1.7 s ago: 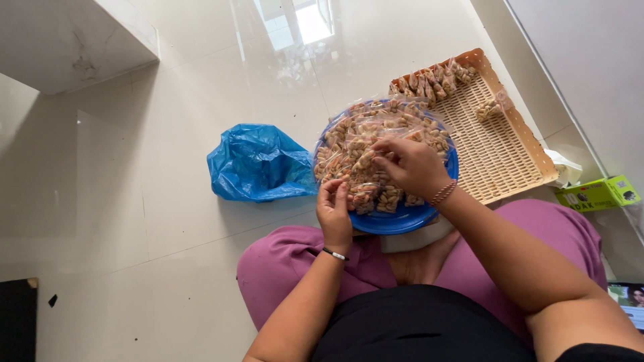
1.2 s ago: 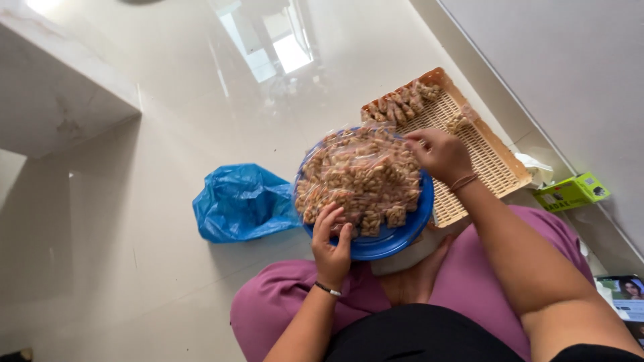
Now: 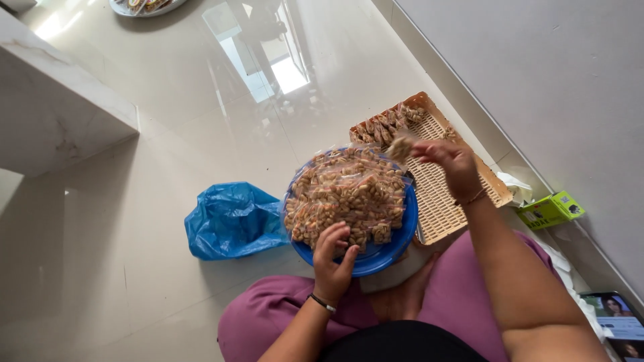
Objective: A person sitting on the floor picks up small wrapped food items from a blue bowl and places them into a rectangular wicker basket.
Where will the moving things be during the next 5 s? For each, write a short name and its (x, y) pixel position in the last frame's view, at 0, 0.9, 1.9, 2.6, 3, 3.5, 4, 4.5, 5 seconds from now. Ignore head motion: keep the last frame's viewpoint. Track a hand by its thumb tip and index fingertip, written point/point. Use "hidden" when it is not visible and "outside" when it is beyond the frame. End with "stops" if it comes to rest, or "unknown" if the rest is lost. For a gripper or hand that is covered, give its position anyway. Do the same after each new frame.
small clear packet of peanuts: (401, 148) (371, 253) (376, 249) (372, 251) (388, 204) hidden hidden hidden hidden
small clear packet of peanuts: (449, 134) (449, 134) (449, 134) (449, 134) (449, 134) (449, 134) (451, 138) (438, 149) (363, 237)
left hand: (355, 245)/(350, 231) (364, 248)/(365, 238) (379, 256)/(378, 247) (382, 256)/(379, 247) (373, 251)/(369, 241) (375, 254)/(374, 244) (374, 249)/(375, 245) (369, 249)/(367, 240) (366, 246)/(361, 234)
right hand: (430, 147)/(418, 148) (388, 241)/(379, 238) (389, 242)/(375, 228) (378, 249)/(375, 244) (392, 200)/(388, 194) (418, 155)/(418, 150) (457, 137)/(460, 136) (455, 146)/(455, 147) (369, 246)/(372, 235)

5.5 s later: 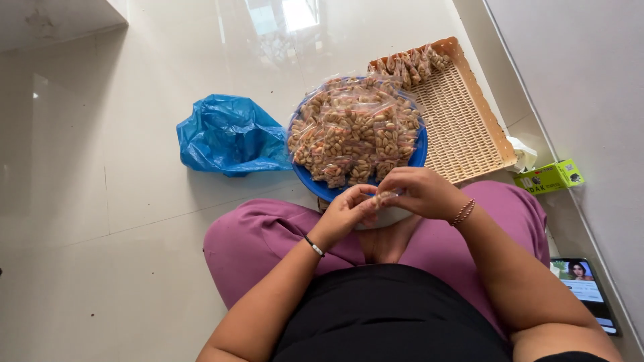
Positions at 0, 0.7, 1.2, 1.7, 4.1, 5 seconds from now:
small clear packet of peanuts: (381, 198) (388, 134) hidden hidden hidden hidden
left hand: (375, 201)/(379, 190) (376, 225)/(378, 215) (373, 220)/(375, 212) (376, 218)/(378, 212) (321, 150)/(321, 131) (284, 183)/(279, 177)
right hand: (382, 203)/(379, 193) (385, 137)/(387, 126) (427, 204)/(432, 197) (429, 194)/(436, 190) (434, 225)/(437, 219) (442, 186)/(441, 157)

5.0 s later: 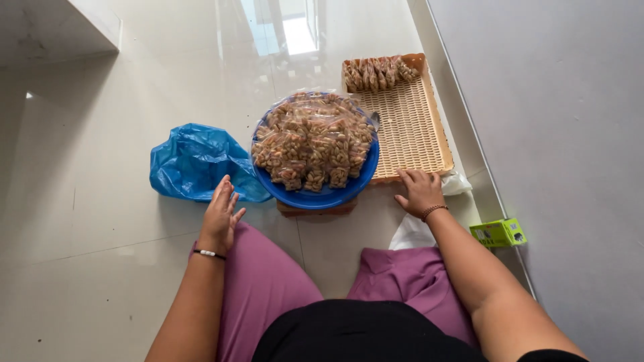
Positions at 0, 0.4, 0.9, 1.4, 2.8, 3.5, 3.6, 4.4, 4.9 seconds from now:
blue bowl of wrapped snacks: (315, 150) (315, 150) (294, 102) (305, 118) (308, 137) stops
rectangular wicker basket: (399, 119) (404, 138) (401, 114) stops
small clear packet of peanuts: hidden hidden hidden hidden (355, 77) (355, 83) (353, 83) (453, 152) (455, 162)
brown bowl stand: (317, 208) (317, 208) (292, 160) (271, 176) hidden hidden hidden hidden hidden
left hand: (226, 181)/(225, 175) (232, 171)/(227, 166) (228, 112)/(245, 124) (231, 124)/(261, 147) (359, 105)/(355, 98) (352, 100)/(362, 94) (364, 114)/(364, 96) (318, 91)/(315, 75) (310, 88)/(306, 75)
right hand: (396, 199)/(397, 170) (407, 209)/(408, 199) (342, 164)/(343, 148) (351, 183)/(350, 179) (373, 97)/(367, 90) (362, 110)/(363, 104) (365, 105)/(366, 101) (464, 151)/(463, 151) (471, 160)/(469, 160)

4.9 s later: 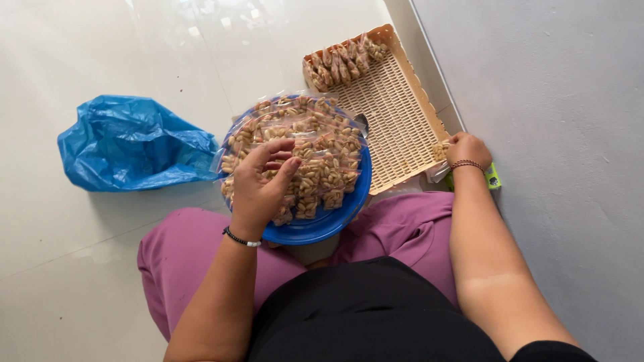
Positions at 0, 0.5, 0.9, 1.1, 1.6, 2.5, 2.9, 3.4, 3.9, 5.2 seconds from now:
small clear packet of peanuts: hidden hidden (306, 160) (313, 173) (319, 182) (341, 170) (342, 173) (421, 117) (430, 138) (442, 138)
left hand: (301, 158)/(292, 140) (291, 150)/(282, 135) (302, 157)/(294, 138) (329, 184)/(315, 146) (341, 187)/(330, 185) (343, 179)/(343, 171) (350, 183)/(346, 166) (330, 170)/(325, 150) (328, 166)/(325, 150) (328, 179)/(318, 163)
right hand: (454, 145)/(451, 143) (378, 138)/(375, 125) (312, 167)/(311, 162) (327, 168)/(325, 168) (340, 184)/(334, 175) (365, 163)/(359, 134) (347, 180)/(345, 159) (423, 119)/(426, 111) (434, 133)/(442, 131) (343, 160)/(343, 155)

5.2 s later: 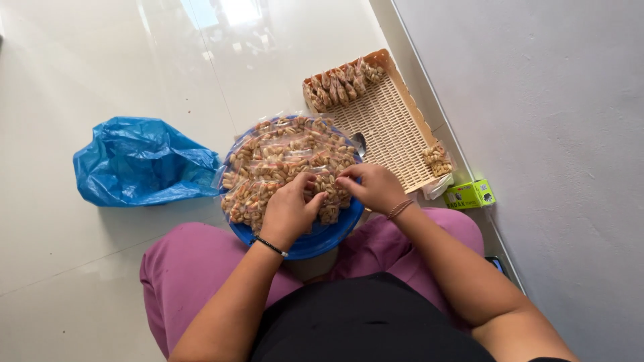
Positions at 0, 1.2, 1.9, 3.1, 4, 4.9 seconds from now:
small clear packet of peanuts: (326, 185) (333, 203) (339, 196) (336, 195) (347, 198) (433, 157)
left hand: (325, 196)/(316, 182) (331, 188)/(332, 188) (346, 197)/(343, 179) (346, 195)/(342, 181) (348, 202)/(343, 182) (328, 187)/(324, 174)
right hand: (340, 179)/(341, 174) (338, 189)/(339, 187) (350, 183)/(348, 183) (351, 189)/(347, 174) (346, 199)/(345, 184) (439, 162)/(440, 163)

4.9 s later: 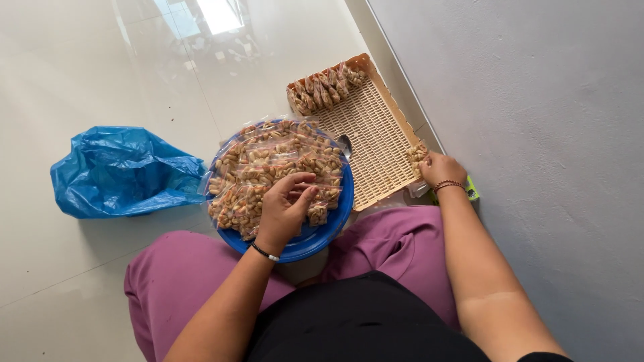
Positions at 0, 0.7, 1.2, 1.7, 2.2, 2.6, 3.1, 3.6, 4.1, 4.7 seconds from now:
small clear packet of peanuts: hidden hidden hidden (311, 166) (316, 177) (316, 183) (318, 182) (318, 189) (314, 181) (315, 186)
left hand: (319, 187)/(315, 175) (300, 178)/(294, 167) (324, 209)/(322, 187) (326, 214)/(322, 191) (323, 190)/(309, 164) (328, 191)/(320, 172) (315, 188)/(316, 173) (333, 198)/(323, 181) (324, 196)/(312, 168) (324, 190)/(317, 175)
right hand: (425, 160)/(426, 162) (422, 161)/(427, 158) (406, 151)/(408, 142) (314, 153)/(311, 150) (330, 160)/(324, 160) (323, 172)/(321, 169) (335, 175)/(326, 151) (329, 176)/(319, 158) (328, 176)/(324, 157) (325, 183)/(321, 172)

